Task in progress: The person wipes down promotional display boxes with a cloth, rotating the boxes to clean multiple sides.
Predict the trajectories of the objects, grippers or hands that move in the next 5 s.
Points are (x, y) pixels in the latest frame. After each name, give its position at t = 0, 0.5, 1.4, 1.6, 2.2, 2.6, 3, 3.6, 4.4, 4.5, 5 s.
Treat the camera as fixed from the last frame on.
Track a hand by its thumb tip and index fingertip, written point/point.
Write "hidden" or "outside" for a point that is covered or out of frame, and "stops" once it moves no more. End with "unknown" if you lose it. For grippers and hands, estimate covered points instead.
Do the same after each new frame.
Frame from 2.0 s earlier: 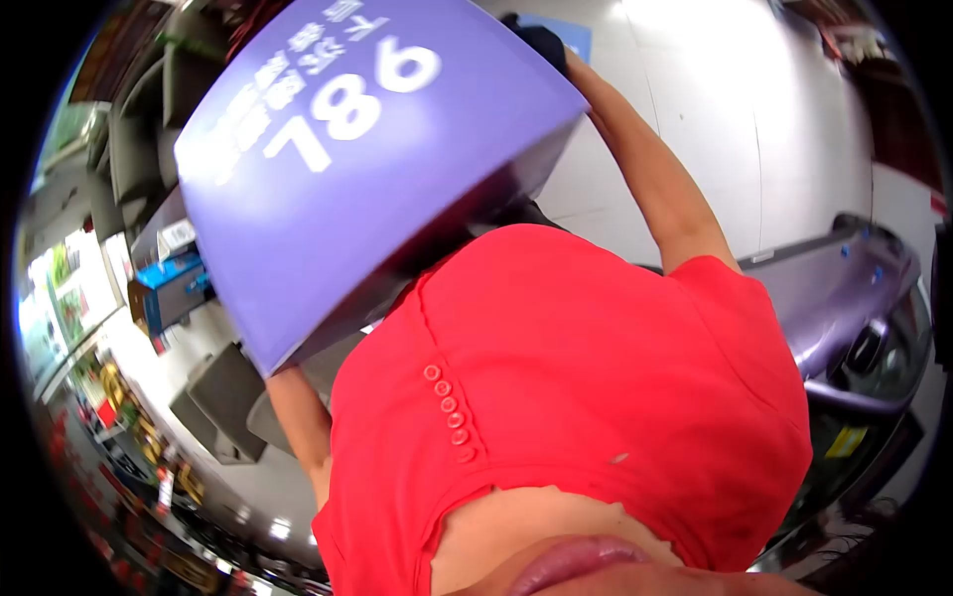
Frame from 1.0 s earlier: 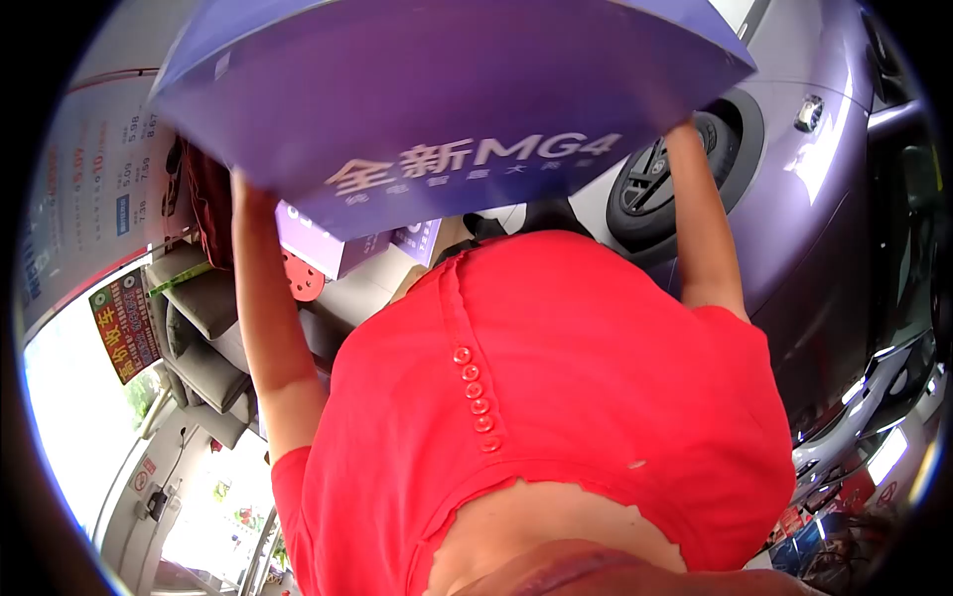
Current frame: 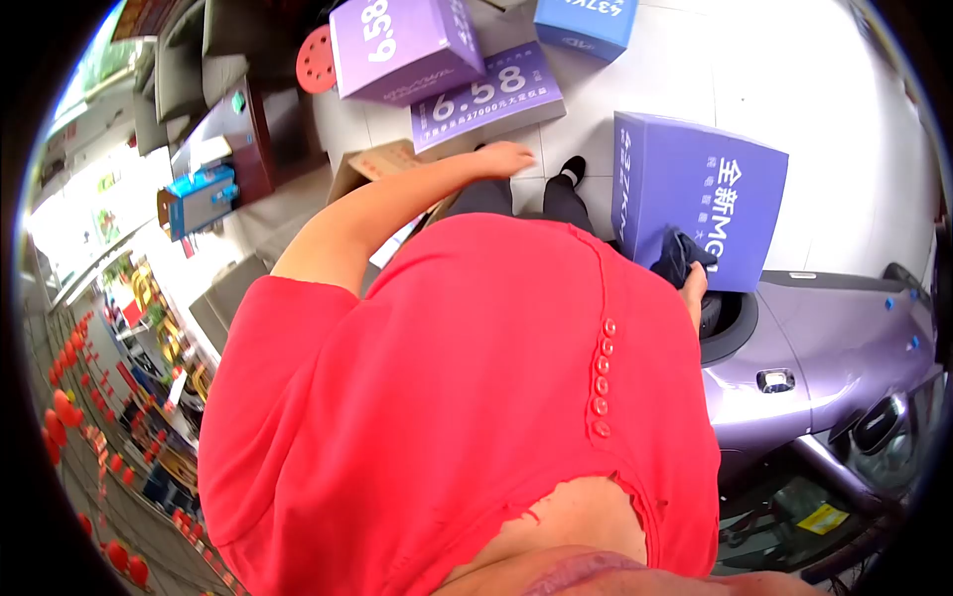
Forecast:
light purple 6.58 display cube: (405, 48) (405, 48) (405, 48) (383, 41) (362, 30) (412, 10) (668, 131) (740, 240) (743, 241) (746, 240) (765, 235)
dark navy cloth: (681, 256) (606, 179) (477, 48) (460, 43) (471, 71) (542, 119) (635, 291) (685, 339) (708, 176) (710, 173) (756, 264)
left hand: (531, 164)/(528, 161) (369, 196)/(379, 197) (336, 108)/(332, 113) (338, 94)/(337, 101) (294, 94)/(297, 89) (279, 69)/(288, 56) (473, 45)/(492, 27) (667, 123)/(678, 113) (671, 157)/(689, 132) (671, 159)/(693, 131) (679, 171)/(700, 133)
right hand: (689, 264)/(682, 260) (618, 183)/(613, 184) (477, 44)/(477, 46) (460, 39)/(461, 40) (470, 67)/(472, 63) (544, 124)/(541, 105) (632, 299)/(648, 278) (686, 344)/(698, 332) (668, 171)/(695, 174) (672, 183)/(700, 179) (726, 224)/(727, 240)

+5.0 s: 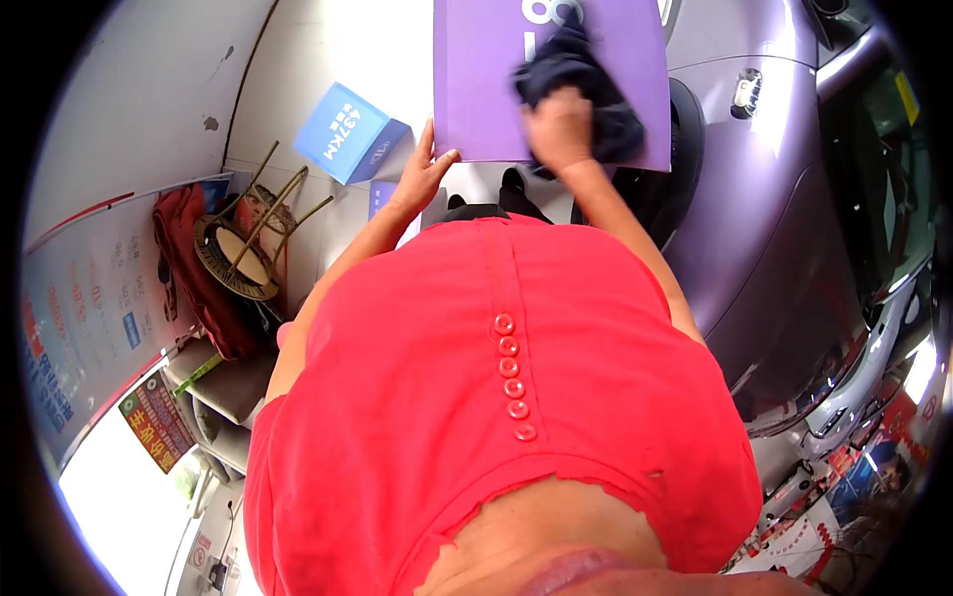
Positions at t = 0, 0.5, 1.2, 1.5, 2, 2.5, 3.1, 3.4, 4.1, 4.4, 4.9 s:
light purple 6.58 display cube: (548, 72) (550, 69) (552, 65) (545, 50) (549, 60) (563, 57) (563, 56) (578, 64) (596, 84) (604, 95) (618, 109)
dark navy cloth: (578, 89) (633, 40) (482, 2) outside outside (504, 90) (461, 0) outside (662, 81) (490, 112) (530, 106)
left hand: (456, 151)/(433, 115) (456, 149)/(433, 114) (469, 148)/(435, 119) (467, 147)/(435, 118) (465, 143)/(435, 112) (464, 139)/(437, 107) (472, 139)/(445, 104) (482, 134)/(452, 103) (494, 127)/(474, 95) (459, 112)/(468, 108) (468, 106)/(465, 95)
right hand: (525, 114)/(545, 115) (620, 36)/(637, 36) (473, 4)/outside (491, 24)/(502, 13) (605, 1)/outside (530, 110)/(516, 83) (440, 7)/outside outside (637, 100)/(650, 97) (508, 139)/(503, 108) (548, 125)/(558, 99)

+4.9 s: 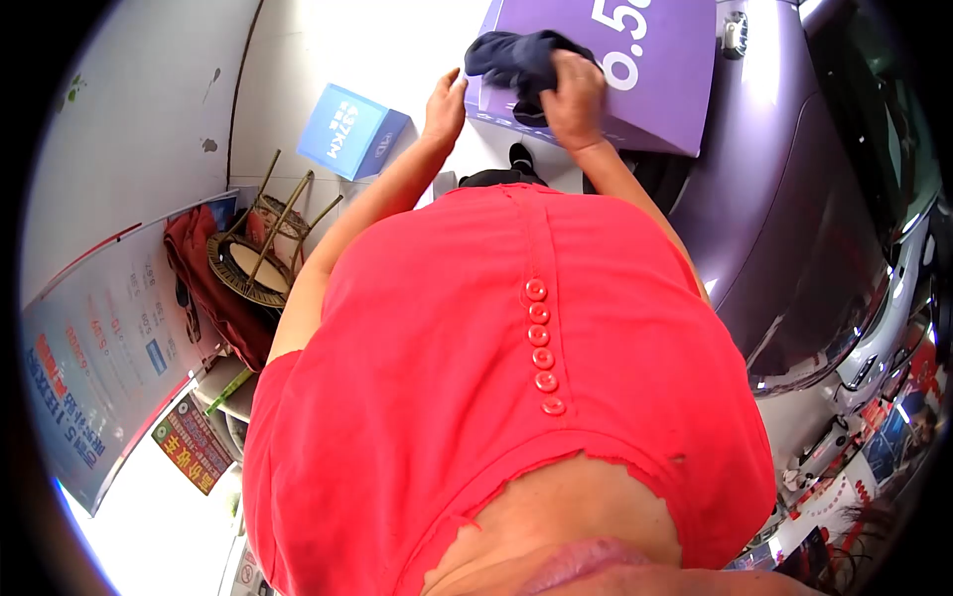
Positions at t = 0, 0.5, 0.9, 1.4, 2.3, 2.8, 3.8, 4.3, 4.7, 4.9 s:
light purple 6.58 display cube: (610, 63) (630, 80) (627, 62) (624, 46) (612, 32) (618, 38) (615, 34) (605, 54) (592, 30) (586, 41)
dark navy cloth: (524, 67) (571, 83) (644, 81) (583, 72) outside (705, 28) (673, 14) (686, 35) (707, 55) (690, 88)
left hand: (463, 77)/(459, 69) (529, 61)/(518, 23) (539, 75)/(533, 38) (538, 96)/(529, 52) (566, 102)/(553, 52) (565, 103)/(556, 52) (563, 92)/(557, 48) outside outside outside/(476, 12)
right hand: (545, 83)/(551, 56) (546, 111)/(557, 82) (673, 86)/(678, 79) (586, 97)/(594, 90) outside (702, 30)/(712, 33) outside/(699, 7) (719, 8)/(724, 16) (746, 44)/(747, 36) (706, 92)/(709, 81)

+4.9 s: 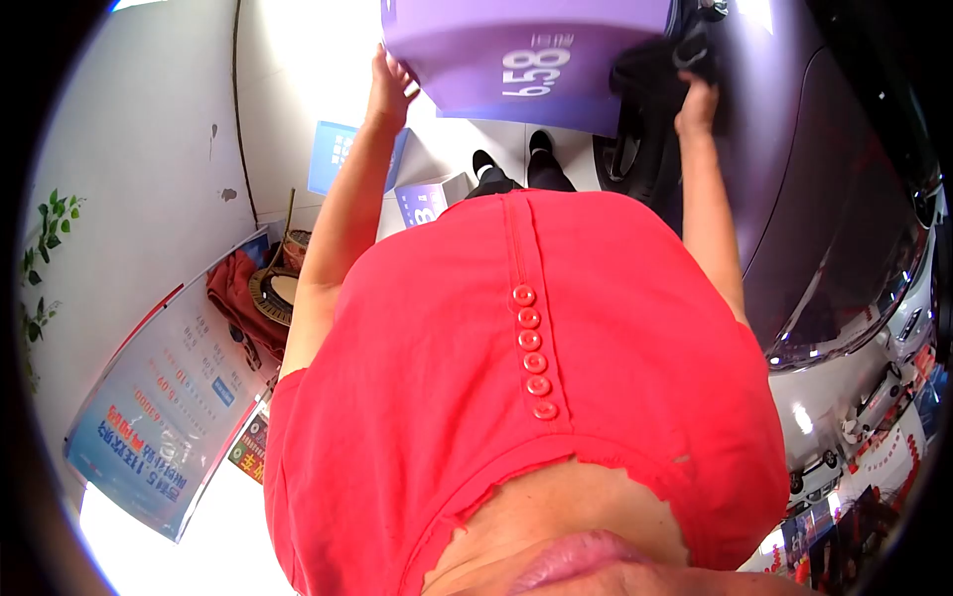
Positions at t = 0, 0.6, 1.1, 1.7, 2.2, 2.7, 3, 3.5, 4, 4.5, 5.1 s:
light purple 6.58 display cube: (529, 48) (522, 31) (543, 21) (557, 14) (557, 7) (537, 9) (536, 17) (540, 4) outside outside outside
dark navy cloth: (667, 67) (659, 56) (460, 66) (569, 30) (451, 59) (627, 30) (606, 21) (618, 8) (437, 46) outside outside
left hand: (378, 51)/(408, 49) (436, 91)/(421, 74) (425, 120)/(426, 116) (472, 93)/(444, 72) (477, 102)/(472, 82) (479, 95)/(451, 60) (438, 85)/(410, 61) (446, 76)/(419, 55) (448, 77)/(423, 56) (453, 74)/(422, 52) (457, 79)/(421, 58)
right hand: (687, 69)/(689, 53) (664, 60)/(671, 55) (441, 109)/(443, 94) (585, 20)/(595, 10) (459, 74)/(467, 59) (652, 41)/(664, 33) (561, 51)/(598, 39) (630, 6)/(652, 7) (489, 50)/(488, 32) outside outside

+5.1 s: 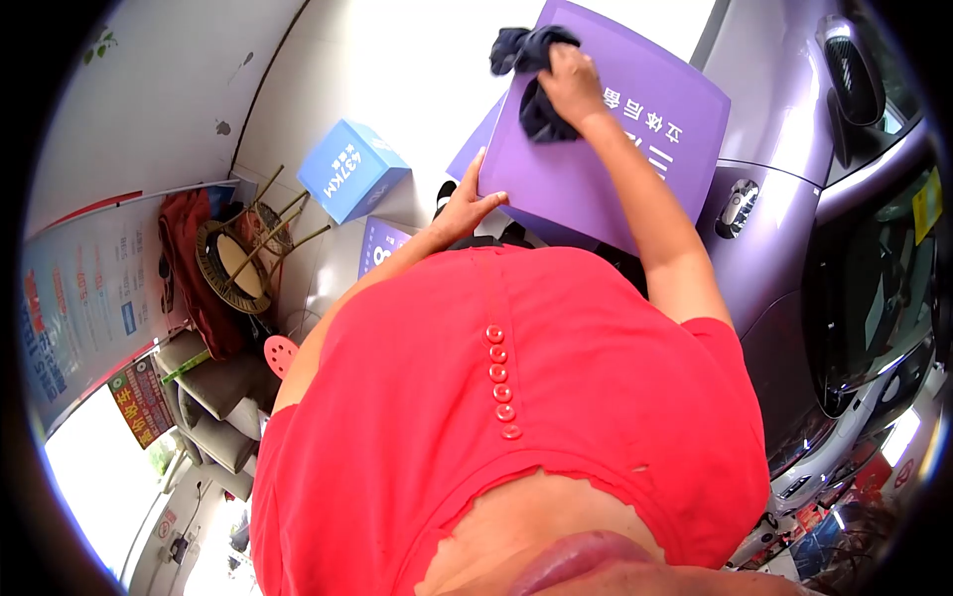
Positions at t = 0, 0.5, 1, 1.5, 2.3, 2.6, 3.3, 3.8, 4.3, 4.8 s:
light purple 6.58 display cube: (608, 134) (608, 131) (620, 140) (621, 147) (615, 139) (606, 132) (605, 152) (613, 181) stops
dark navy cloth: (539, 77) (562, 40) (696, 98) (644, 196) (595, 149) (555, 95) (530, 116) (527, 168) (551, 194) (585, 178)
left hand: (506, 197)/(484, 153) (501, 195)/(484, 152) (505, 191)/(496, 155) (501, 189)/(493, 149) (511, 191)/(497, 147) (510, 192)/(491, 146) (510, 193)/(490, 150) (443, 182)/(438, 164) (566, 543)/(605, 529) (600, 534)/(633, 528)
right hand: (540, 70)/(549, 58) (551, 34)/(563, 30) (706, 89)/(714, 98) (618, 206)/(632, 200) (550, 194)/(581, 163) (517, 118)/(544, 88) (508, 143)/(508, 123) (510, 204)/(504, 189) (550, 197)/(575, 180) (569, 202)/(588, 185)

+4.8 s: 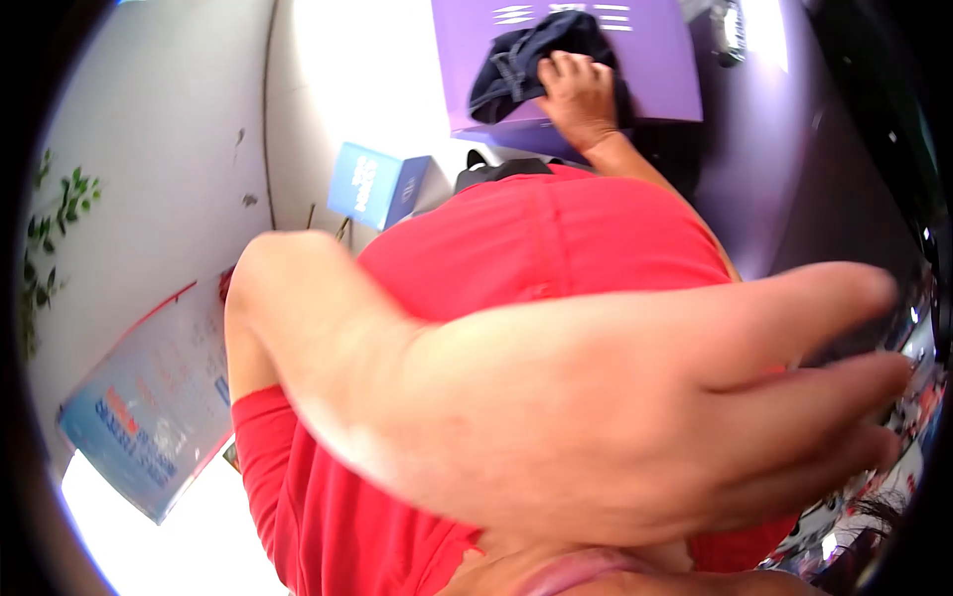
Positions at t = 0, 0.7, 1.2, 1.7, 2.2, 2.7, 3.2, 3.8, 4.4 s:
light purple 6.58 display cube: (566, 57) (566, 57) (561, 46) (558, 41) (545, 22) (537, 16) (541, 31) (541, 19) (545, 16)
dark navy cloth: (539, 63) (553, 66) (660, 67) (652, 80) outside outside outside outside outside
left hand: (649, 455)/(708, 440) (486, 35)/outside (498, 69)/(478, 33) (529, 88)/(521, 48) (529, 90)/(521, 51) (526, 92)/(521, 57) (520, 105)/(535, 77) stops
right hand: (539, 93)/(545, 66) (509, 97)/(528, 56) (651, 92)/(666, 72) (643, 109)/(654, 87) (604, 3)/outside (433, 2)/outside outside outside outside

